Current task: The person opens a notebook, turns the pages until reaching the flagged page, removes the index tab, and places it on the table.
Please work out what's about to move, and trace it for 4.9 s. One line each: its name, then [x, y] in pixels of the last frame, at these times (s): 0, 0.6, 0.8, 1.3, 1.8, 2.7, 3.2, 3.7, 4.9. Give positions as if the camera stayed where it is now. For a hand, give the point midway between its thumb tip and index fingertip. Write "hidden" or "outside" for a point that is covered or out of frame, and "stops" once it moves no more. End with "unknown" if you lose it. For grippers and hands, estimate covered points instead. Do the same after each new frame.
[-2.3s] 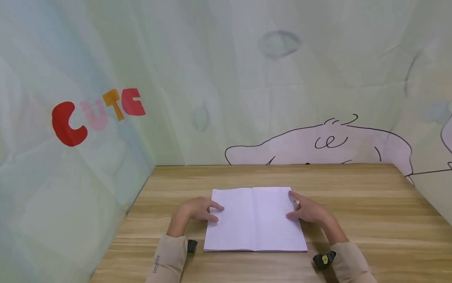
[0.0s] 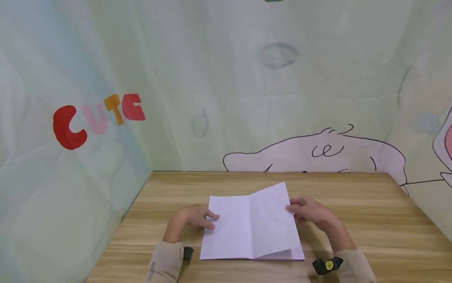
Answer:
left hand: [209, 222] [207, 222] [208, 222] [207, 223] [205, 223] [216, 211] [239, 213] [238, 217] [226, 224]
right hand: [275, 208] [268, 203] [267, 202] [262, 208] [254, 208] [242, 215] [239, 217] [237, 219] [271, 213]

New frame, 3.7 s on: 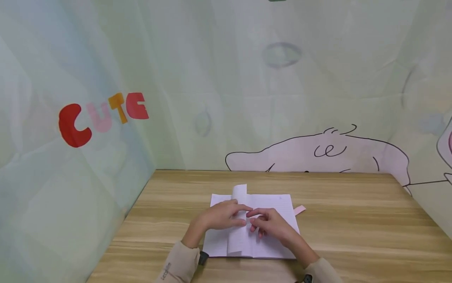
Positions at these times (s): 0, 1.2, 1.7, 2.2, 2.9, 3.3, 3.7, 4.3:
left hand: [240, 216] [228, 222] [220, 222] [215, 220] [212, 222] [212, 223] [212, 225] [207, 225]
right hand: [240, 218] [273, 213] [276, 215] [275, 216] [270, 217] [272, 214] [270, 214] [278, 207]

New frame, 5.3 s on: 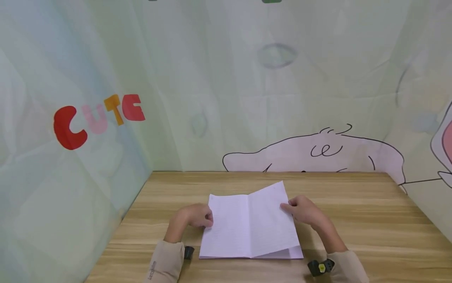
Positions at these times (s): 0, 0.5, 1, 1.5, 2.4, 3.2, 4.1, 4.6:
left hand: [203, 224] [201, 224] [200, 224] [201, 224] [202, 225] [225, 217] [235, 219] [229, 221]
right hand: [276, 209] [270, 204] [261, 203] [259, 205] [246, 214] [240, 218] [234, 223] [241, 218]

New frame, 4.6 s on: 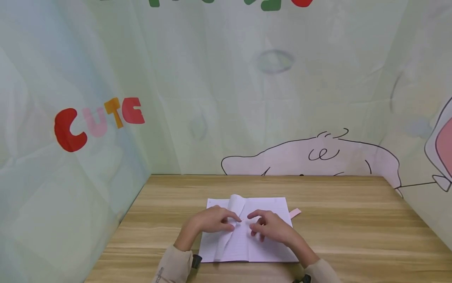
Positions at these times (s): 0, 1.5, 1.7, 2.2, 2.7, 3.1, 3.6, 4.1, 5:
left hand: [228, 224] [206, 220] [205, 220] [206, 222] stops
right hand: [240, 221] [272, 219] [272, 220] [272, 220] [272, 221] [275, 220] [276, 217] [277, 220] [264, 207]

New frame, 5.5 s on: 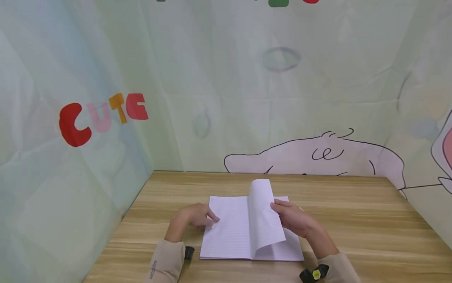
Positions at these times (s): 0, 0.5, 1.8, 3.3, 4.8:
left hand: [207, 222] [208, 222] [237, 214] [221, 215] [209, 223]
right hand: [259, 203] [249, 215] [236, 219] [267, 216] [274, 220]

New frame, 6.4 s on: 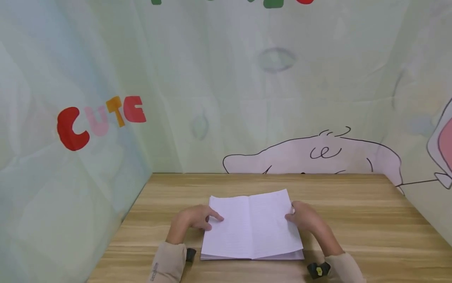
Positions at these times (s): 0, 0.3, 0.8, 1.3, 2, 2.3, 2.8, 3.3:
left hand: [207, 224] [207, 223] [207, 222] [207, 223] [209, 223] [213, 223] [223, 214] [238, 210]
right hand: [279, 210] [278, 214] [273, 206] [264, 200] [249, 212] [245, 213] [241, 213] [235, 213]

